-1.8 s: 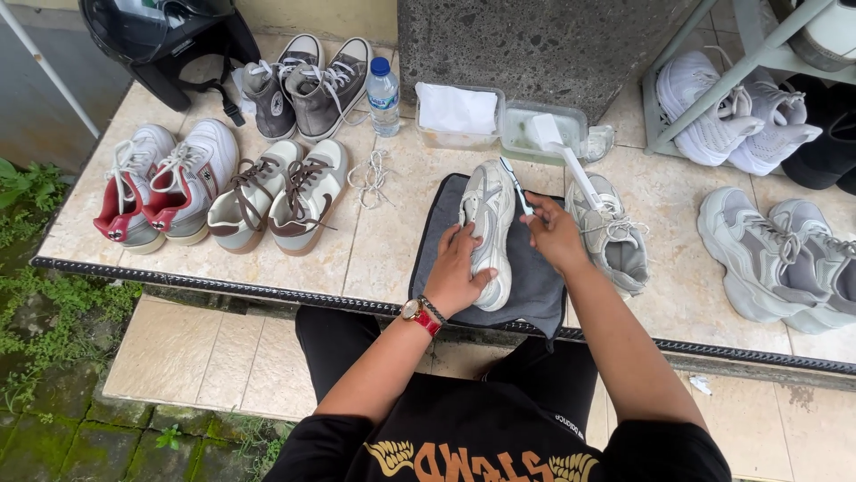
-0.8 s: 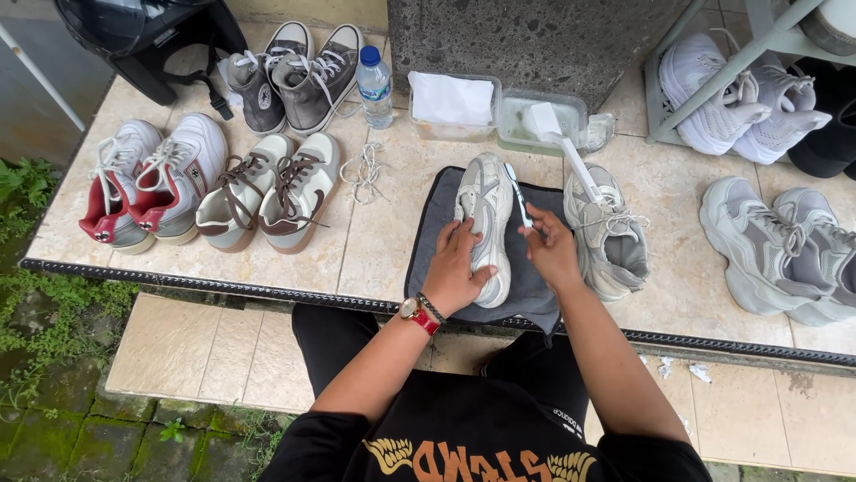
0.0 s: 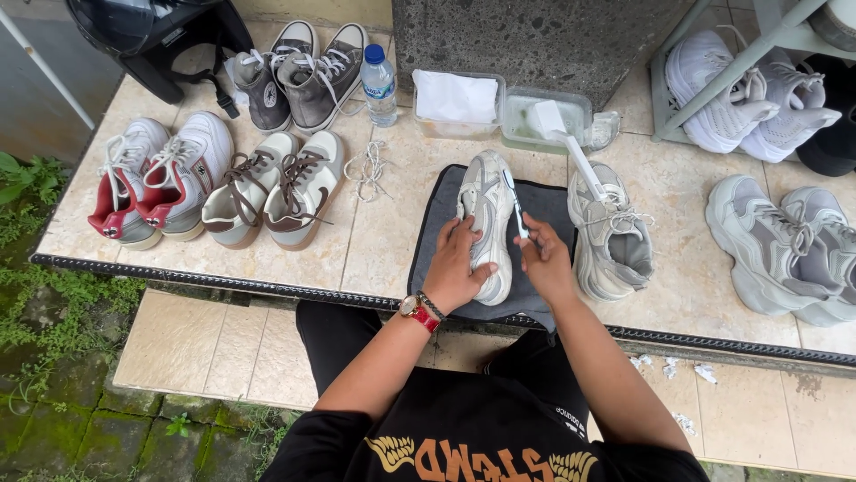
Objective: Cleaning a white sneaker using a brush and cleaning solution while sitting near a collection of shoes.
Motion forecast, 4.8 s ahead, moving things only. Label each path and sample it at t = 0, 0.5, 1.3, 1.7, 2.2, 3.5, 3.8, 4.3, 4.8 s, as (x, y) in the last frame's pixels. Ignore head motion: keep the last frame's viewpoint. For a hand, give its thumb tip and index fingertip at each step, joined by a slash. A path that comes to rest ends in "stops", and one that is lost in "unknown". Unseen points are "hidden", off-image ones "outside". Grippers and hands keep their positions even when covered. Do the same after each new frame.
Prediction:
white and blue toothbrush: (516, 208) (528, 212) (518, 220) (520, 229) (520, 232) (525, 230) (527, 216) (527, 254) (522, 260)
right hand: (527, 243)/(526, 217) (535, 248)/(537, 222) (529, 247)/(526, 227) (531, 259)/(528, 237) (531, 261)/(529, 240) (535, 263)/(534, 241) (536, 245)/(534, 223) (539, 284)/(536, 265) (535, 291)/(531, 270)

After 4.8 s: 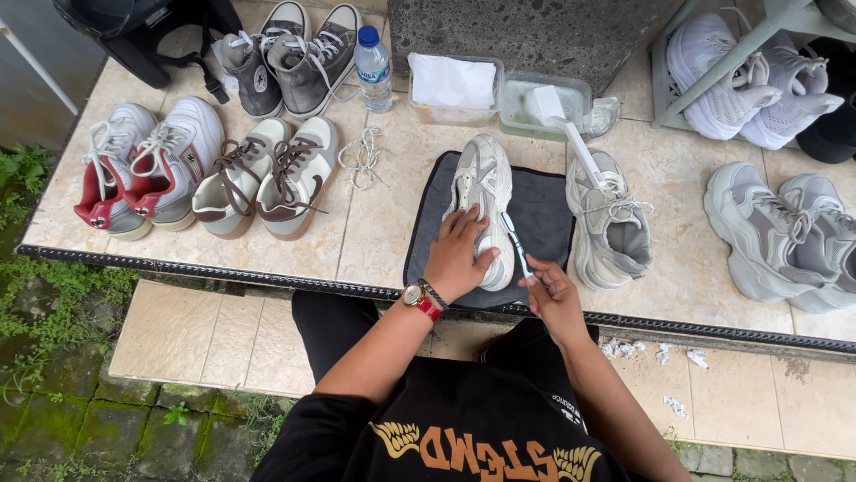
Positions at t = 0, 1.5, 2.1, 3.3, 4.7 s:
white and grey unlaced sneaker: (484, 210) (472, 198) stops
white and blue toothbrush: (518, 248) (500, 209) (501, 214) (508, 240) (503, 227)
left hand: (496, 249)/(485, 223) (494, 270)/(472, 216) stops
right hand: (530, 279)/(526, 258) (516, 241)/(512, 218) (519, 246)/(513, 221) (524, 273)/(519, 248) (513, 246)/(509, 220)

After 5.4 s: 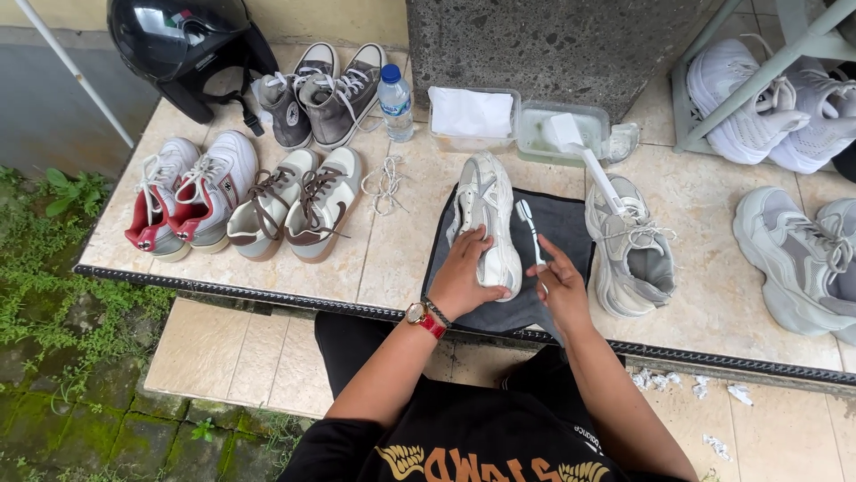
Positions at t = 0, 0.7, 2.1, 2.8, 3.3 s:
white and blue toothbrush: (534, 238) (536, 283) (524, 259) (521, 264) (521, 267)
right hand: (541, 269)/(540, 239) (550, 312)/(541, 279) (533, 291)/(531, 261) (530, 299)/(528, 269) (529, 301)/(529, 269)

